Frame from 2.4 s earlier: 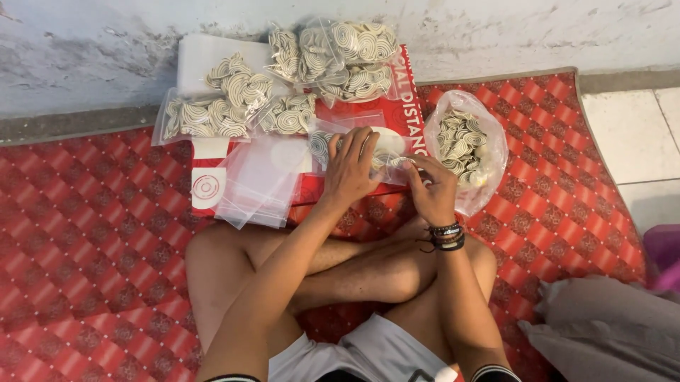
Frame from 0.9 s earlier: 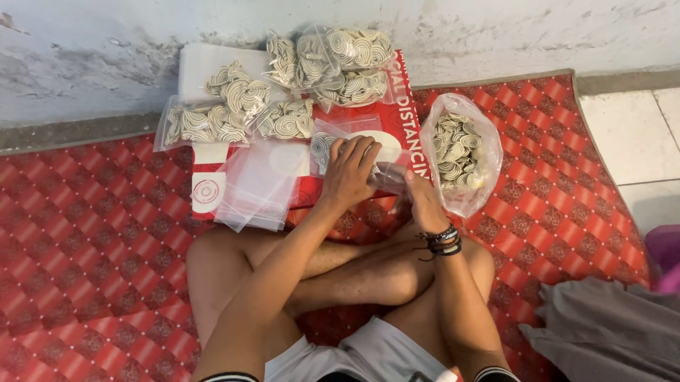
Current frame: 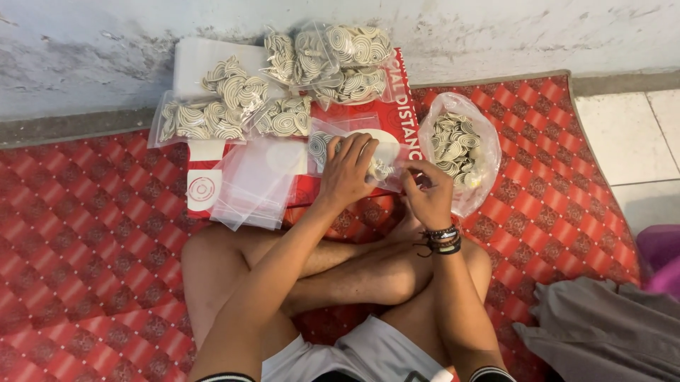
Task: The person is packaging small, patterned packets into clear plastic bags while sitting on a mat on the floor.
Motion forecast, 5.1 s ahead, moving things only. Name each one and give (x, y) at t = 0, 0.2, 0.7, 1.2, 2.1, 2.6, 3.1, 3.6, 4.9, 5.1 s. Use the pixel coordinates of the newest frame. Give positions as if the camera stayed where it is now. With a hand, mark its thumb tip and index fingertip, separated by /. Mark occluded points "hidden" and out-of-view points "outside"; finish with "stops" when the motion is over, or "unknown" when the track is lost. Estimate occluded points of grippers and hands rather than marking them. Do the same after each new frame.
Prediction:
handful of spiral-patterned crackers: hidden hidden hidden hidden hidden hidden hidden hidden (449, 141) (428, 149)
right hand: (406, 173)/(402, 164) (409, 180)/(400, 165) (401, 186)/(379, 160) (406, 173)/(397, 163) (443, 172)/(445, 163) (433, 171)/(438, 161) (436, 165)/(439, 158) (432, 170)/(435, 165) (444, 149)/(454, 142) (424, 163)/(436, 152)

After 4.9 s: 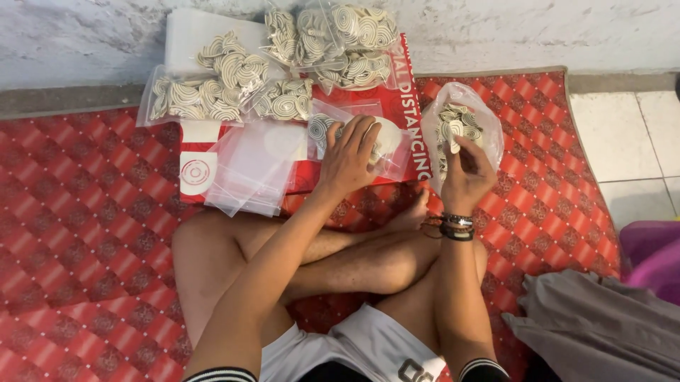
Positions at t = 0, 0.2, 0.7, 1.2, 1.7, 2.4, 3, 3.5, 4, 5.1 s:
handful of spiral-patterned crackers: (452, 135) (431, 142) (427, 153) (416, 157) (418, 149) (405, 148) (385, 156) hidden hidden hidden
left hand: (382, 155)/(380, 123) (382, 155)/(380, 122) (383, 155)/(380, 122) (381, 155)/(380, 122) (376, 160)/(379, 121) (374, 157)/(380, 120) (375, 156)/(383, 125) (381, 157)/(398, 134) (379, 166)/(405, 145) (383, 158)/(397, 139)
right hand: (446, 142)/(457, 136) (425, 156)/(439, 145) (429, 162)/(438, 149) (418, 168)/(424, 153) (428, 154)/(433, 143) (411, 156)/(411, 152) (398, 166)/(390, 154) (400, 177)/(394, 165) (393, 182)/(391, 180) (430, 159)/(420, 157)

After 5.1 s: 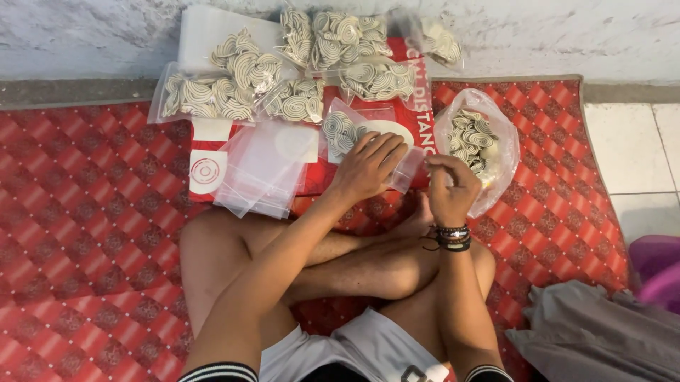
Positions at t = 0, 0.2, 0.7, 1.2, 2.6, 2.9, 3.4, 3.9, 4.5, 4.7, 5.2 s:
partly filled clear zip bag: (371, 146) (370, 147) (371, 146) (371, 146) (372, 146) (375, 141) (370, 137) (375, 139) (376, 130) (383, 127) (385, 130)
spiral-patterned cracker: hidden hidden hidden hidden hidden hidden hidden (417, 133) (415, 120) (414, 117) (412, 128)
left hand: (391, 162)/(406, 144) (390, 163)/(406, 141) (388, 162)/(405, 140) (392, 162)/(405, 140) (394, 160)/(400, 135) (397, 161)/(395, 126) (388, 160)/(396, 121) (383, 157)/(389, 116) (385, 149)/(381, 104) (385, 147)/(386, 106) (382, 148)/(390, 106)
right hand: (439, 164)/(429, 162) (467, 161)/(464, 154) (437, 161)/(449, 144) (435, 160)/(446, 147) (434, 159)/(444, 154) (447, 158)/(456, 142) (470, 160)/(470, 151) (428, 139)/(433, 127) (417, 130)/(428, 116) (418, 121)/(432, 111) (412, 136)/(423, 111)

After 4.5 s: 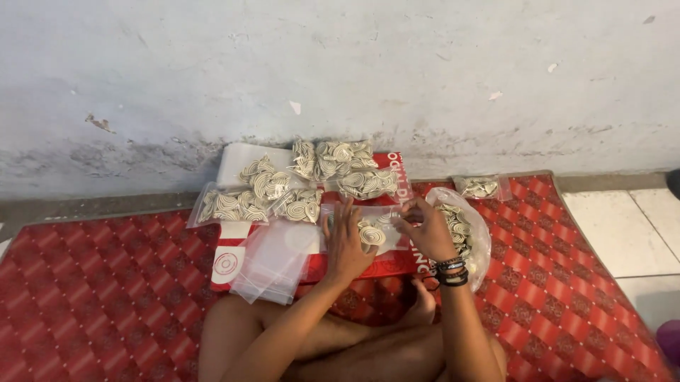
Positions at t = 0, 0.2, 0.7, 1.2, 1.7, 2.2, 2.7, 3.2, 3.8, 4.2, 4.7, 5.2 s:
small bunch of spiral-patterned crackers: hidden hidden hidden hidden hidden hidden hidden hidden hidden hidden (434, 222) (400, 230)
left hand: (374, 243)/(360, 208) (374, 242)/(366, 208) (371, 243)/(369, 208) (369, 239)/(371, 214) (380, 237)/(372, 215) (373, 237)/(377, 220) (384, 242)/(378, 217) (378, 251)/(378, 216) (380, 247)/(373, 214) stops
right hand: (395, 225)/(403, 213) (394, 218)/(404, 208) (388, 231)/(392, 210) (382, 236)/(379, 210) (376, 242)/(373, 220) (379, 240)/(379, 223) (424, 217)/(426, 217) (426, 231)/(423, 220) (421, 228)/(419, 232) (426, 229)/(421, 225) (436, 229)/(439, 220) (409, 235)/(406, 226)

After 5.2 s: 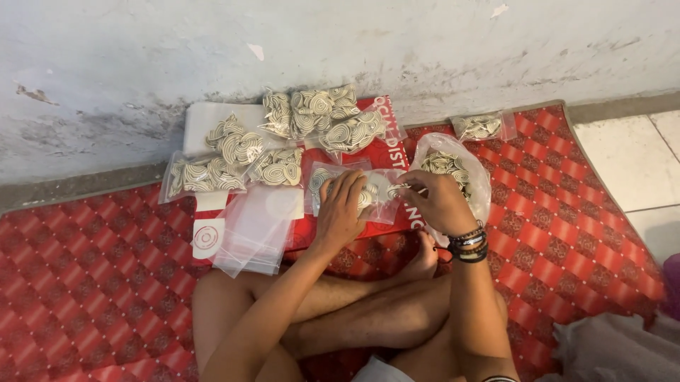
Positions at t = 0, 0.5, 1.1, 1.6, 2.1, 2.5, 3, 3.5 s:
small bunch of spiral-patterned crackers: (395, 191) (379, 190) (370, 192) hidden hidden hidden hidden hidden
right hand: (405, 195)/(402, 185) (392, 185)/(395, 180) (381, 194)/(380, 194) (379, 204)/(382, 203) (373, 213)/(383, 216) (371, 212)/(367, 204) (390, 213)/(372, 207) (369, 214)/(381, 222)

